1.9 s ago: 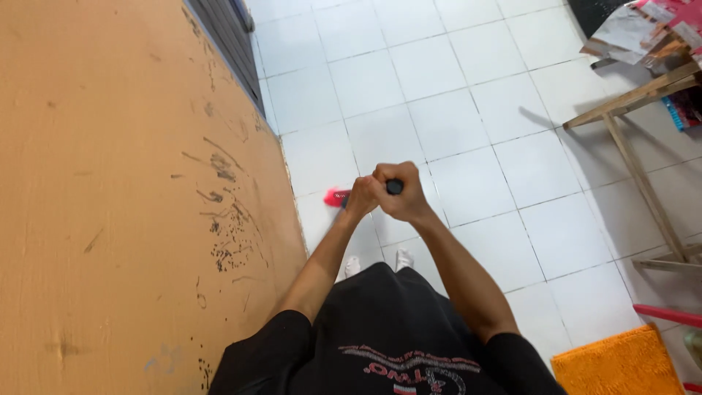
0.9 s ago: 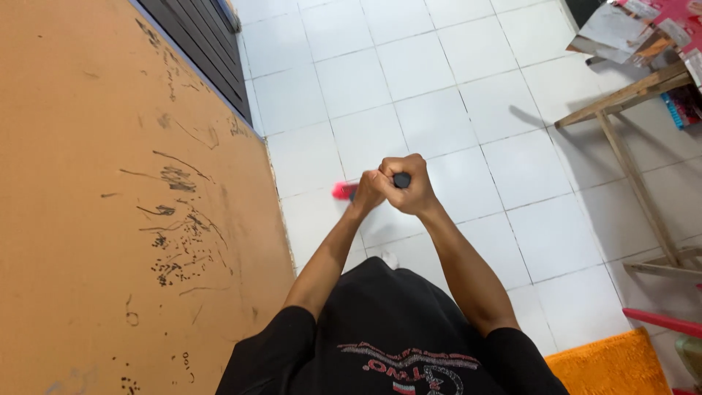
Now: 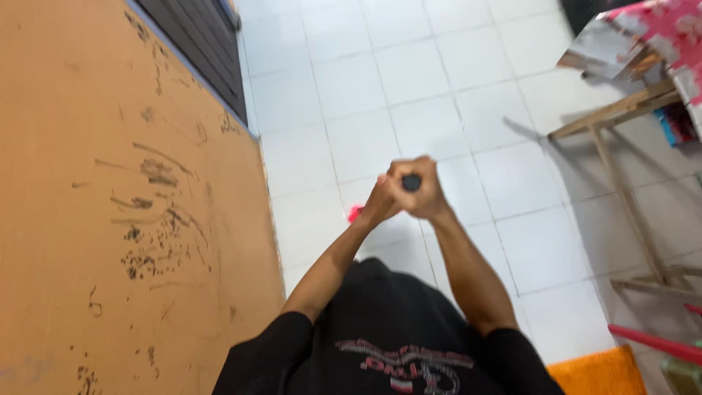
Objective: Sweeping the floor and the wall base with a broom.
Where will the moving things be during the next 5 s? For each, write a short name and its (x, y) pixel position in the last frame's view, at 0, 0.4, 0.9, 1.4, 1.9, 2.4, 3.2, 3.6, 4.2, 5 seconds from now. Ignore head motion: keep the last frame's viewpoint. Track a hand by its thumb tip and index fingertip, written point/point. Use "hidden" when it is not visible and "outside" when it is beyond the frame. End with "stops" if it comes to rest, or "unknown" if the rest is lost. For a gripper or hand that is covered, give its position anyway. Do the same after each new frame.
pink-bristled broom with grey handle: (362, 211) (365, 192) (365, 214) (385, 193) (423, 209) (454, 181) (450, 179) (478, 197) (450, 180) (470, 173)
left hand: (410, 194)/(405, 192) (412, 194)/(411, 187) (419, 199)/(418, 198) (430, 190)/(429, 189) (467, 198)/(455, 204) (486, 182)/(490, 180) (477, 174)/(470, 176) (516, 192)/(522, 187) (480, 182)/(480, 180) (495, 179)/(499, 174)
right hand: (383, 178)/(406, 196) (393, 188)/(421, 202) (405, 180)/(433, 197) (440, 169)/(458, 190) (484, 156)/(502, 179) (539, 149)/(557, 174) (516, 157)/(532, 176) (574, 149)/(594, 177) (517, 168)/(536, 188) (540, 157)/(558, 174)

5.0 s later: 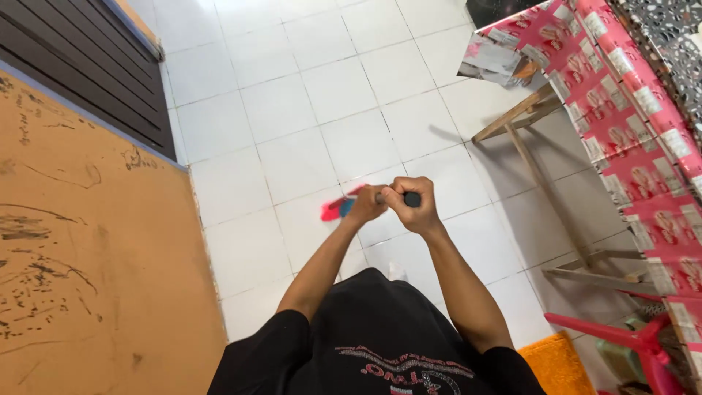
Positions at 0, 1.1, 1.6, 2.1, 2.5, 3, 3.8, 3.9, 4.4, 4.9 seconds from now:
pink-bristled broom with grey handle: (348, 201) (405, 189) (433, 218) (426, 197) (447, 189) (451, 213) (453, 222) (452, 223) (455, 166) (576, 203)
left hand: (388, 199)/(391, 194) (439, 189)/(437, 187) (470, 198)/(471, 198) (457, 194)/(456, 194) (474, 187)/(473, 188) (487, 197)/(481, 198) (493, 199)/(493, 202) (491, 195)/(490, 198) (483, 166)/(473, 176) (565, 189)/(568, 183)
right hand: (386, 188)/(404, 203) (453, 178)/(476, 188) (507, 164)/(534, 181) (491, 169)/(512, 184) (530, 166)/(555, 184) (516, 171)/(539, 185) (520, 167)/(553, 180) (522, 166)/(552, 179) (535, 166)/(559, 179) (609, 152)/(636, 165)

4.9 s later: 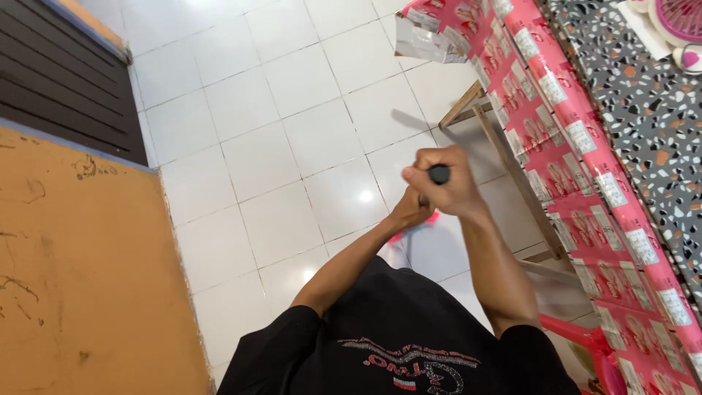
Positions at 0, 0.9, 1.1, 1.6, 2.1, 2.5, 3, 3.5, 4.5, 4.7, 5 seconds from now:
pink-bristled broom with grey handle: (419, 217) (459, 204) (476, 229) (430, 172) (464, 211) (407, 154) (442, 149) (396, 145) (432, 138) (410, 132) (428, 118)
left hand: (436, 197)/(439, 190) (500, 213)/(495, 210) (513, 204)/(513, 199) (465, 187)/(464, 186) (492, 199)/(488, 200) (445, 172)/(451, 166) (462, 172)/(462, 170) (434, 156)/(440, 152) (458, 151)/(460, 145) (447, 141)/(451, 138) (473, 116)/(465, 128)
right hand: (408, 171)/(436, 184) (547, 181)/(567, 206) (505, 176)/(529, 198) (510, 176)/(519, 198) (507, 140)/(530, 161) (473, 143)/(493, 163) (473, 110)/(499, 133) (448, 121)/(472, 139) (463, 108)/(489, 121) (474, 105)/(496, 121) (524, 85)/(543, 105)

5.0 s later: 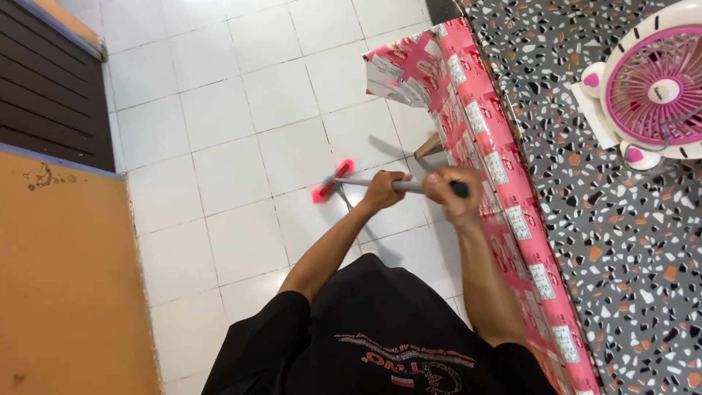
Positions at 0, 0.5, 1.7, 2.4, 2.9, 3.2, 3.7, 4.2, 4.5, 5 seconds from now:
pink-bristled broom with grey handle: (355, 182) (435, 188) (368, 193) (312, 230) (286, 218) (280, 198) (311, 240) (263, 196) (274, 260) (232, 219)
left hand: (410, 177)/(403, 187) (436, 189)/(436, 183) (390, 186)/(389, 182) (371, 196)/(361, 200) (328, 187)/(328, 185) (333, 185)/(328, 184) (336, 193)/(338, 191) (314, 180)/(308, 189) (329, 202)/(326, 211) (285, 200)/(280, 202)
right hand: (433, 175)/(452, 196) (439, 166)/(461, 179) (370, 191)/(401, 190) (333, 176)/(369, 188) (296, 190)/(321, 199) (302, 189)/(330, 194) (278, 201)/(312, 197) (281, 202)/(309, 202) (254, 216)/(287, 207) (235, 231)/(264, 231)

